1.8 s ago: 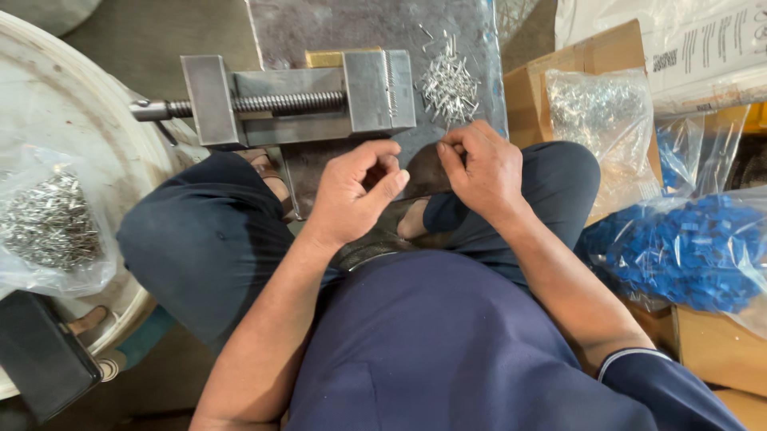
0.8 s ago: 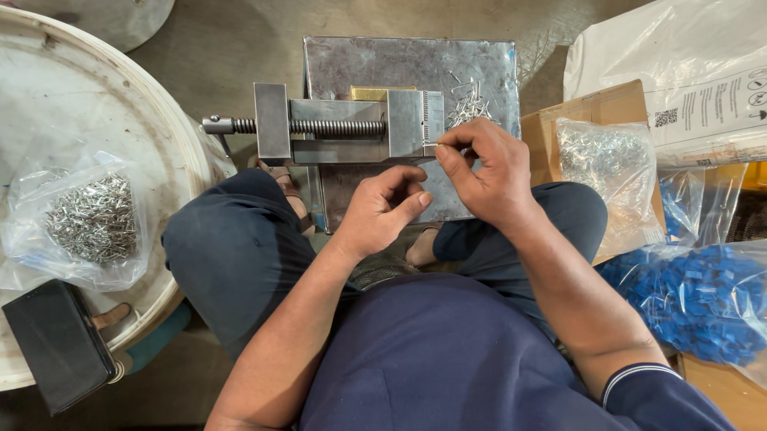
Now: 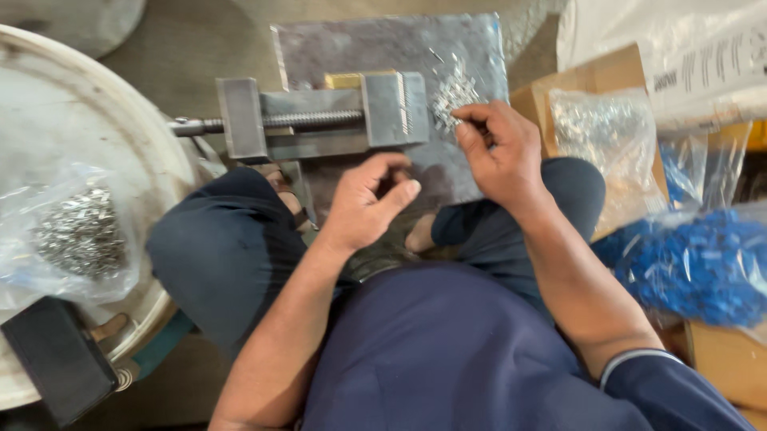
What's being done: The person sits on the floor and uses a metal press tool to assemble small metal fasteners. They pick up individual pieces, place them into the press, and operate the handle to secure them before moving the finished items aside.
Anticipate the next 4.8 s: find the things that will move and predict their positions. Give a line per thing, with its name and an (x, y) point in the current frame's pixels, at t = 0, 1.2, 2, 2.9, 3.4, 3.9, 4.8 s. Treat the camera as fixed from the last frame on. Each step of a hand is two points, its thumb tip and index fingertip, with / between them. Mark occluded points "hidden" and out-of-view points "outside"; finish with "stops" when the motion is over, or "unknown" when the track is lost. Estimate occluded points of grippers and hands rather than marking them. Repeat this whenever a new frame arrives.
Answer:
small metal pin: hidden (444, 151) (436, 164) (415, 172) (420, 143) (408, 134) (416, 140)
right hand: (460, 126)/(457, 114) (449, 157)/(452, 148) (448, 157)/(448, 162) (424, 175)/(423, 167) (434, 142)/(438, 136) (419, 137)/(419, 128) (429, 141)/(434, 135)

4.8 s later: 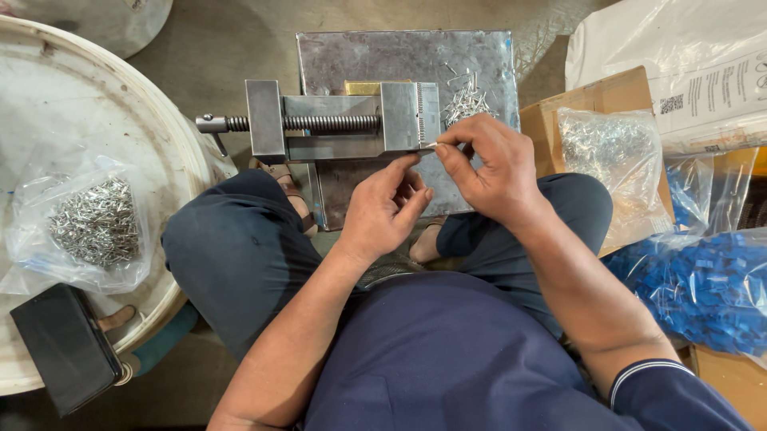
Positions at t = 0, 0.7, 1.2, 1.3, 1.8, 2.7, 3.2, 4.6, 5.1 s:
small metal pin: hidden hidden (464, 152) (463, 150) (456, 163) (421, 179) (426, 178) hidden (424, 177)
left hand: (428, 195)/(420, 158) (428, 194)/(420, 157) (426, 197)/(418, 169) (426, 197)/(419, 169) (430, 197)/(422, 166) (424, 187)/(423, 177) (423, 186)/(425, 178) (411, 185)/(411, 177) (413, 180)/(395, 174)
right hand: (441, 147)/(447, 140) (451, 141)/(452, 129) (470, 160)/(474, 149) (465, 156)/(469, 148) (465, 162)/(465, 163) (439, 174)/(436, 176) (432, 183)/(436, 175) (428, 198)/(423, 180) (438, 182)/(441, 175)

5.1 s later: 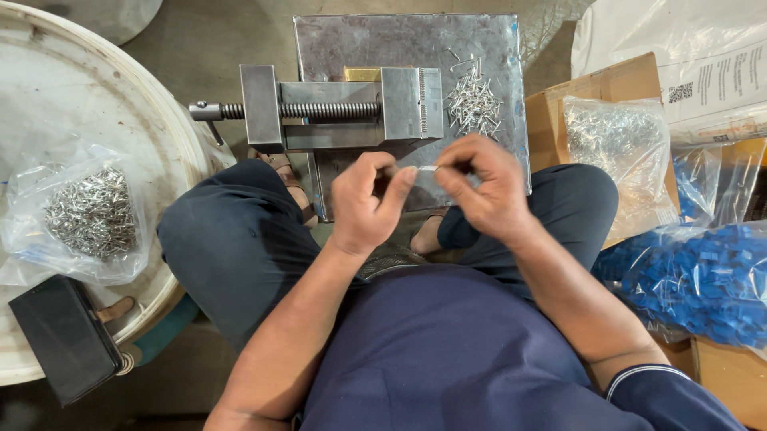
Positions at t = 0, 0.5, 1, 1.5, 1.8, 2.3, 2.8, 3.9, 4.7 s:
small metal pin: (425, 168) (431, 135) (425, 135) hidden hidden hidden hidden hidden hidden
small metal pin: hidden hidden hidden hidden hidden hidden (465, 138) (436, 175) (431, 135)
left hand: (414, 171)/(396, 165) (423, 144)/(378, 128) (424, 144)/(381, 129) (418, 146)/(377, 146) (415, 145)/(376, 139) (415, 148)/(376, 140) (420, 149)/(378, 147) (434, 183)/(426, 184) (426, 145)/(377, 114)
right hand: (440, 173)/(443, 166) (444, 138)/(449, 131) (431, 136)/(436, 127) (478, 143)/(478, 133) (481, 151)/(484, 141) (467, 150)/(470, 146) (466, 145)/(466, 134) (446, 180)/(444, 171) (438, 135)/(446, 127)

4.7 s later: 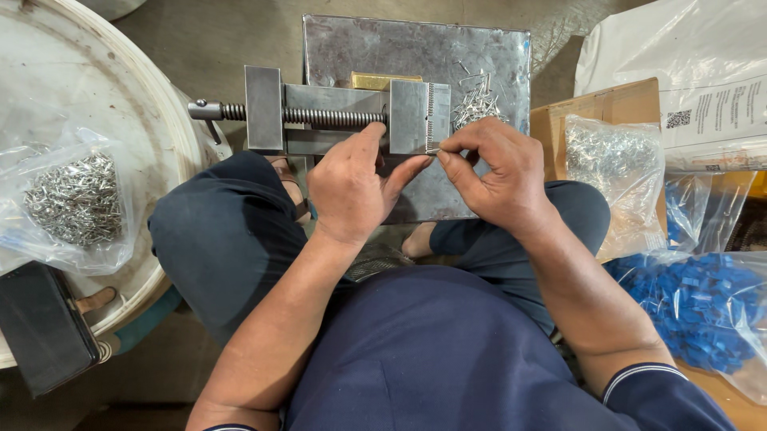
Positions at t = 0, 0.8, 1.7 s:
steel screw vise: (340, 117) (340, 117) (314, 116)
left hand: (427, 160)/(380, 125) (425, 159)/(381, 140) (155, 81)/(180, 95)
right hand: (440, 152)/(449, 145) (460, 172)/(465, 160) (454, 188)/(458, 164)

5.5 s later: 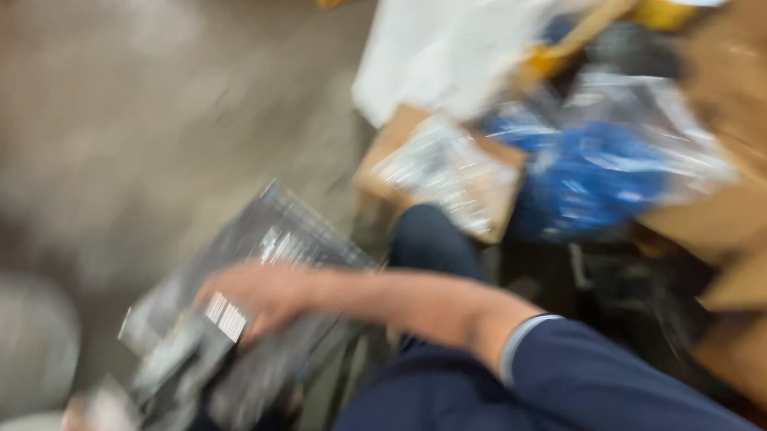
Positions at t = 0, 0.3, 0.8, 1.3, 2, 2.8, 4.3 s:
steel screw vise: (174, 357) (205, 334) (201, 345) (194, 352) (200, 336) (184, 352) (191, 348)
brass bar: (192, 307) (192, 307) (192, 307) (192, 307) (221, 280) (254, 248) hidden
left hand: (75, 387)/(93, 370) (95, 402)/(117, 411) (99, 390)/(99, 416) (82, 386)/(96, 412) (94, 367)/(107, 383) (270, 323)/(191, 285) (241, 334)/(219, 295)
right hand: (232, 350)/(189, 306) (262, 340)/(191, 267) (220, 364)/(165, 307) (224, 354)/(176, 313) (159, 317)/(201, 309) (222, 190)/(240, 217) (182, 272)/(222, 286)

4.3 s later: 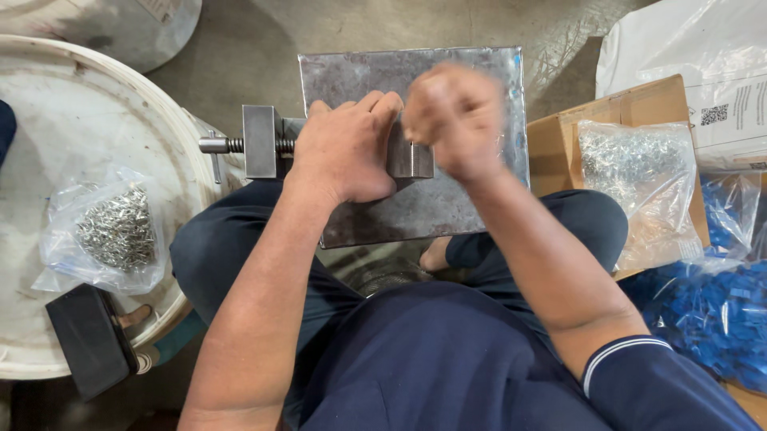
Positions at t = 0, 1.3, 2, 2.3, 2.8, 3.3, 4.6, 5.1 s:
steel screw vise: (332, 145) (332, 143) (331, 145) (329, 145) (328, 149) (329, 146) (298, 166) (318, 157)
left hand: (378, 174)/(391, 120) (379, 177)/(386, 120) (377, 188)/(386, 116) (380, 187)/(388, 114) (382, 185)/(385, 120) (383, 186)/(386, 119) (379, 164)/(350, 106) unknown
right hand: (439, 79)/(433, 125) (461, 109)/(454, 144) (466, 153)/(453, 186) (443, 147)/(442, 178) (432, 97)/(430, 140) (455, 93)/(450, 132) (326, 121)/(333, 102) (335, 148)/(319, 99)

